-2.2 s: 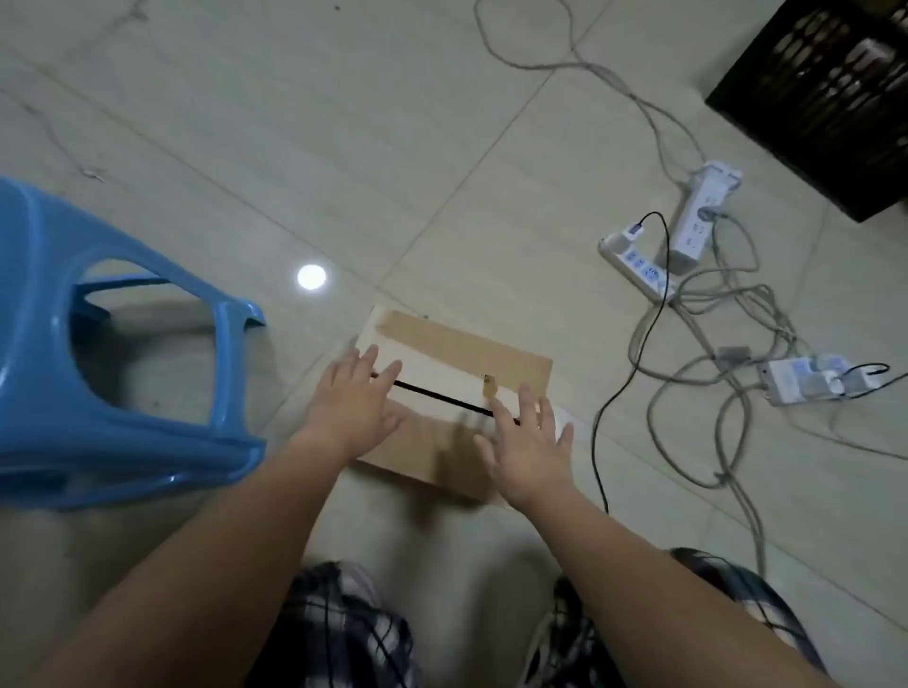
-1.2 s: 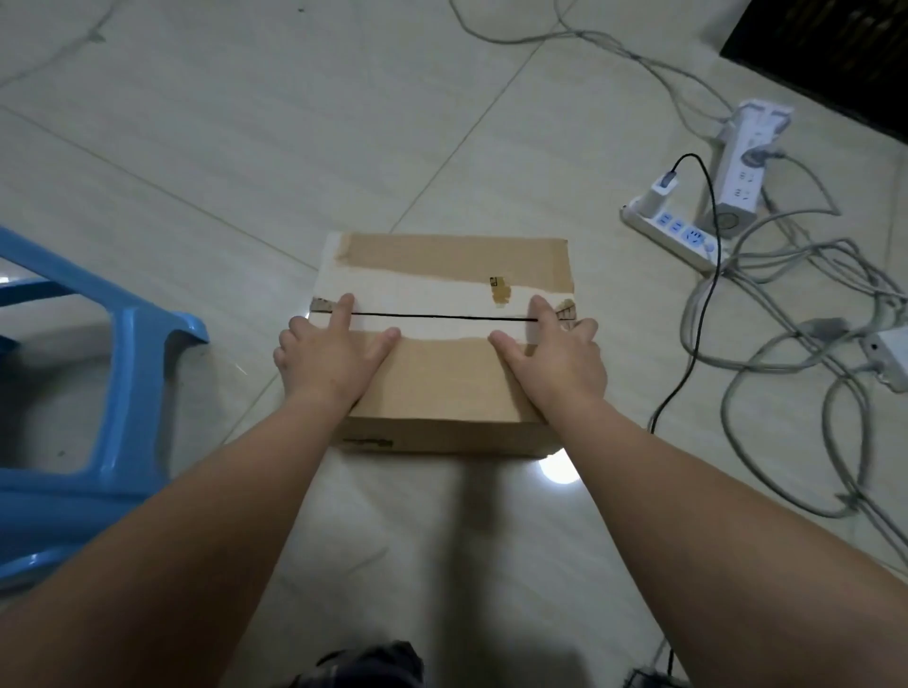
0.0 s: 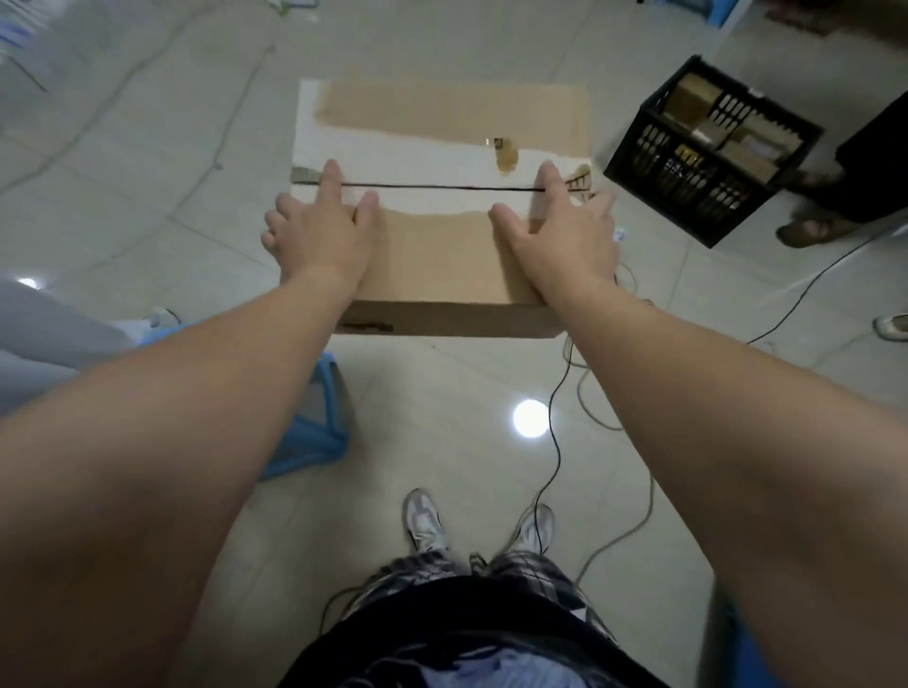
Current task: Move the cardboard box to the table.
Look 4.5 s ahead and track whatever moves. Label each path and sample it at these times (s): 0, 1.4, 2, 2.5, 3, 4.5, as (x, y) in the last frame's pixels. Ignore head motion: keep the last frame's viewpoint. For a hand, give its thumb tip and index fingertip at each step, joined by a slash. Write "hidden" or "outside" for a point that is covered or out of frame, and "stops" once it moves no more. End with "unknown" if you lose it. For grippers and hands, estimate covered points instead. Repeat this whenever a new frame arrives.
cardboard box with pale stripe: (443, 209) outside outside outside outside outside
left hand: (365, 192)/(327, 164) outside outside outside outside outside
right hand: (501, 203)/(547, 165) outside outside outside outside outside

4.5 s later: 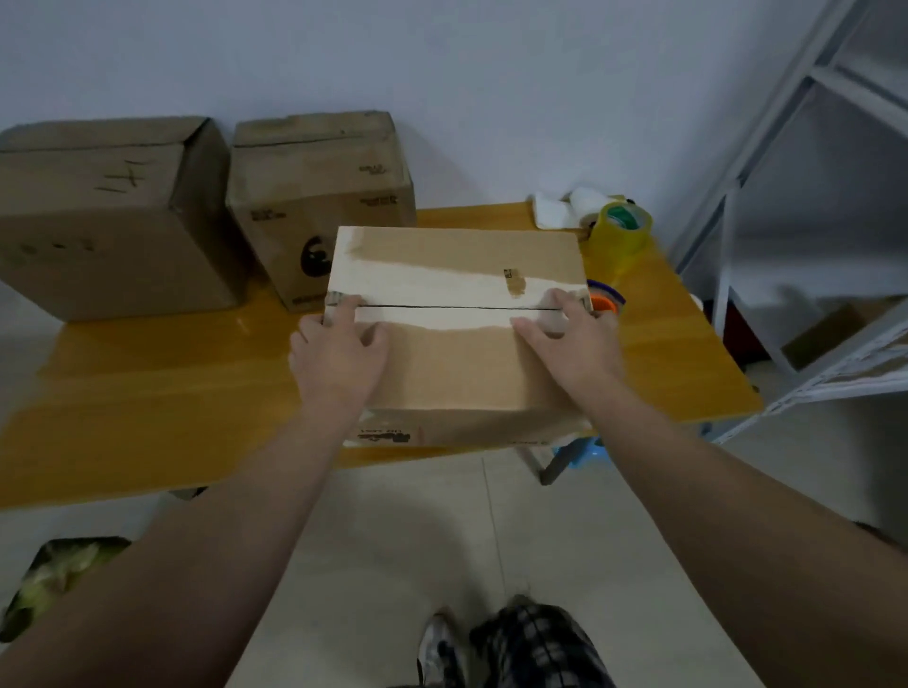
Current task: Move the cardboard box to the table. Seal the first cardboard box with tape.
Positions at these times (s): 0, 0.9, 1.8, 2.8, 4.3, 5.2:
cardboard box with pale stripe: (460, 333) (461, 299) (466, 310) stops
orange and blue tape dispenser: (604, 301) hidden (589, 134) (396, 185) (409, 194) (413, 192)
left hand: (377, 321)/(357, 297) (453, 267)/(432, 250) (515, 152)/(500, 142) (355, 168)/(355, 173) (370, 172)/(367, 159) (375, 178)/(370, 199)
right hand: (519, 312)/(551, 290) (560, 236)/(561, 222) (602, 151)/(598, 107) (424, 208)/(420, 161) (430, 212)/(426, 160) (432, 211)/(434, 152)

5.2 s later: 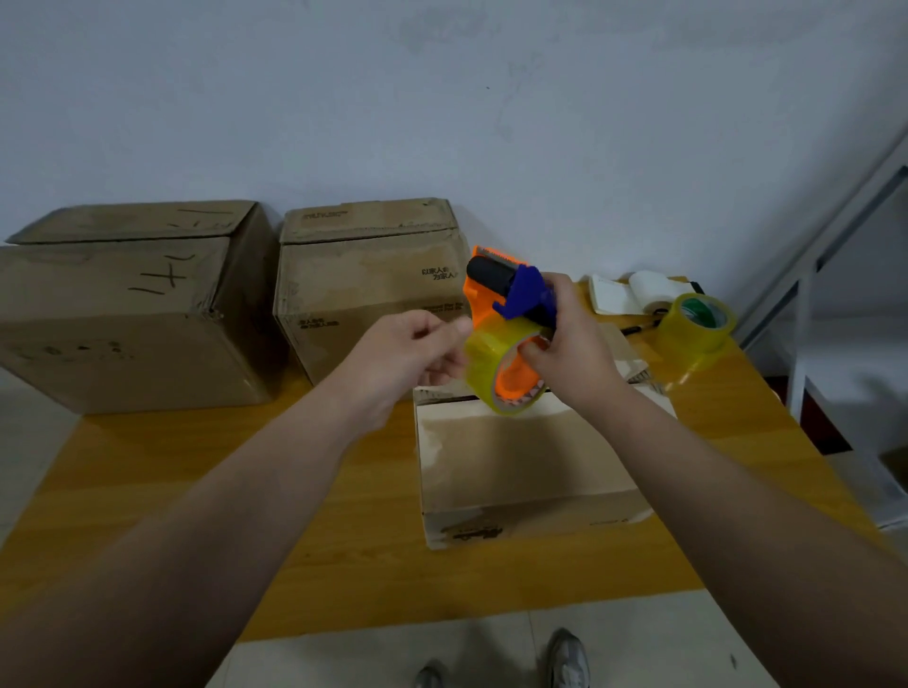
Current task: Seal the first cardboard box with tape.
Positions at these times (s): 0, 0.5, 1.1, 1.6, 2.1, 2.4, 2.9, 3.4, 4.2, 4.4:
cardboard box with pale stripe: (542, 443) (542, 443) (542, 443) (542, 443) (542, 443) (542, 443) (542, 443) (542, 443) (534, 425) (534, 426)
orange and blue tape dispenser: (508, 332) (512, 339) (506, 367) (515, 356) (486, 394) (487, 383) (493, 373) (483, 387) stops
left hand: (467, 320)/(458, 343) (442, 344)/(438, 353) (471, 294)/(467, 309) (382, 308)/(374, 328) (376, 382)/(363, 397) (370, 375)/(362, 389) (374, 366)/(368, 383) (379, 397)/(374, 415) (435, 379)/(419, 375) (464, 407)/(417, 366)
right hand: (521, 343)/(527, 277) (519, 366)/(523, 306) (505, 387)/(503, 327) (521, 388)/(513, 289) (477, 405)/(458, 343) (480, 402)/(462, 330) (487, 391)/(467, 325) (474, 402)/(455, 342) stops

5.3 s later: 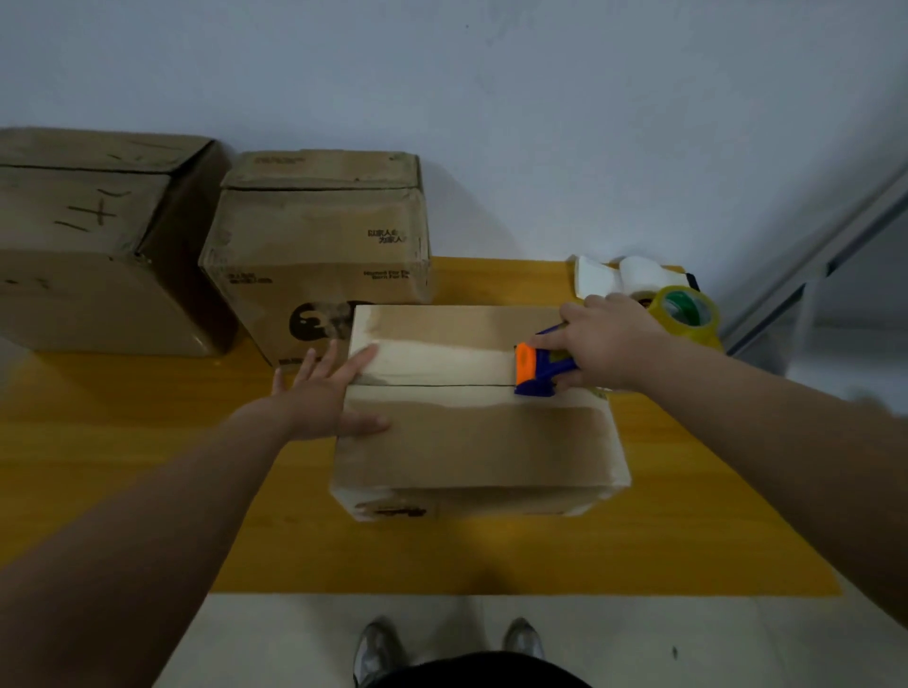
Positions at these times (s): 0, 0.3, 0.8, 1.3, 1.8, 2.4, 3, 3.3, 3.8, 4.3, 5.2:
cardboard box with pale stripe: (475, 409) (479, 409) (473, 409) (473, 409) (451, 411) (380, 432) (386, 430) (386, 430) (383, 425) (384, 424) (369, 425)
orange and blue tape dispenser: (550, 366) (545, 368) (552, 364) (643, 372) (629, 381) (615, 390) (597, 409) (573, 422) (610, 430) (585, 453) (585, 454)
left hand: (391, 425)/(373, 345) (407, 402)/(381, 336) (518, 409)/(497, 332) (515, 404)/(491, 333) (626, 423)/(578, 345) (529, 419)/(507, 356) (528, 404)/(508, 356) (530, 408)/(513, 359) (524, 406)/(508, 357) (518, 410)/(496, 378) (522, 422)/(518, 400)
right hand: (543, 376)/(518, 325) (537, 373)/(514, 334) (548, 375)/(521, 318) (644, 384)/(612, 329) (633, 396)/(603, 339) (619, 415)/(586, 349) (601, 421)/(573, 385) (576, 427)/(576, 407) (595, 408)/(617, 391) (563, 391)/(570, 377) (562, 400)/(583, 376)

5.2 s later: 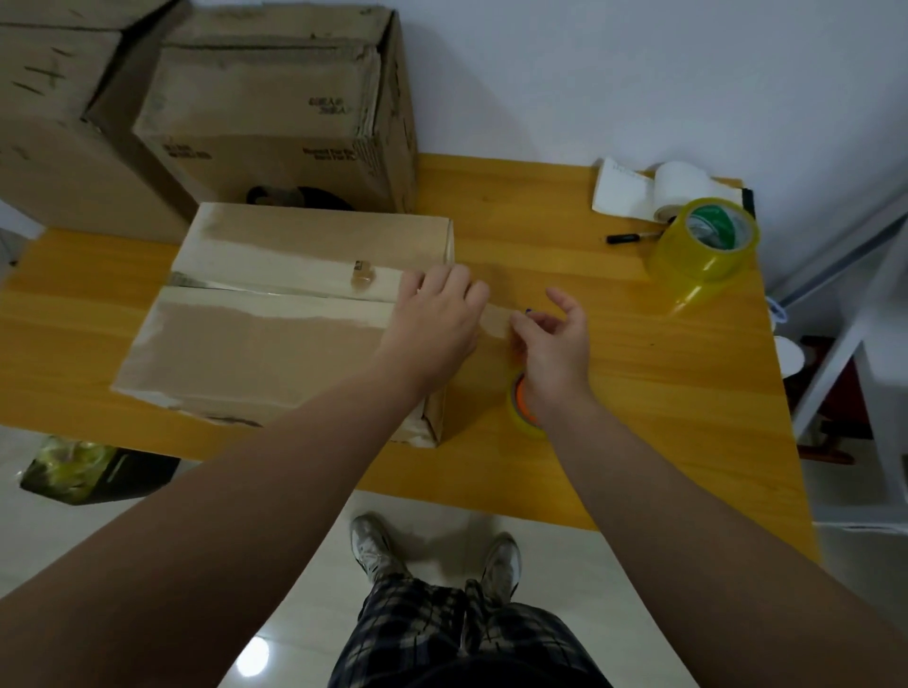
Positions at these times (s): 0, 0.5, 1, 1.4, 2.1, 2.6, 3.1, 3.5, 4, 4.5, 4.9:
cardboard box with pale stripe: (298, 319) (299, 317) (312, 319) (307, 319) (312, 322) (336, 330) (340, 342) (315, 352) (334, 361) (377, 357) (501, 353)
orange and blue tape dispenser: (528, 390) (528, 390) (528, 390) (528, 390) (528, 390) (528, 390) (528, 390) (528, 390) (528, 390) (552, 371) (701, 372)
left hand: (462, 334)/(458, 309) (476, 324)/(453, 302) (436, 344)/(400, 270) (406, 340)/(387, 267) (385, 334)/(394, 286) (190, 312)/(193, 263) (188, 298)/(197, 295) (328, 419)/(336, 331) (420, 489)/(422, 369) (439, 498)/(448, 403) (503, 484)/(550, 414)
right hand: (511, 314)/(545, 291) (500, 298)/(499, 313) (460, 328)/(457, 344) (499, 301)/(506, 290) (434, 290)/(431, 338) (443, 310)/(461, 309) (408, 328)/(435, 347) (395, 370)/(420, 329) (535, 398)/(525, 374) (569, 417)/(587, 385) (749, 401)/(773, 366)

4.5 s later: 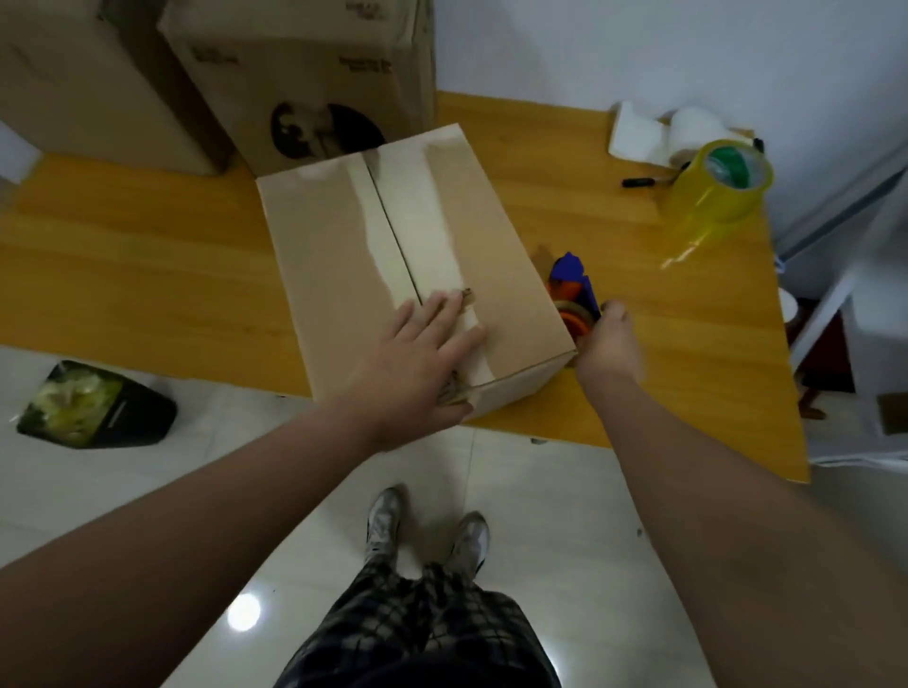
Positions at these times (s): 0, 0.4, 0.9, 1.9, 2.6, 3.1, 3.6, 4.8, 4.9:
cardboard box with pale stripe: (409, 277) (529, 276) (552, 235) stops
orange and blue tape dispenser: (573, 301) (721, 291) (673, 213) (572, 214) (532, 227) (530, 252) (543, 288) stops
left hand: (477, 400)/(487, 311) (537, 388)/(585, 322) (617, 95)/(619, 207) (499, 178)/(496, 186) (457, 160)/(463, 171) (412, 220)/(417, 230) (381, 243)/(365, 270) (428, 291)/(414, 317) (429, 313)/(399, 335)
right hand: (588, 343)/(605, 314) (765, 315)/(789, 283) (684, 244)/(713, 178) (561, 254)/(614, 182) (555, 260)/(556, 125) (526, 297)/(525, 179) (540, 302)/(521, 224) (533, 298)/(518, 229) (535, 297)/(518, 231)

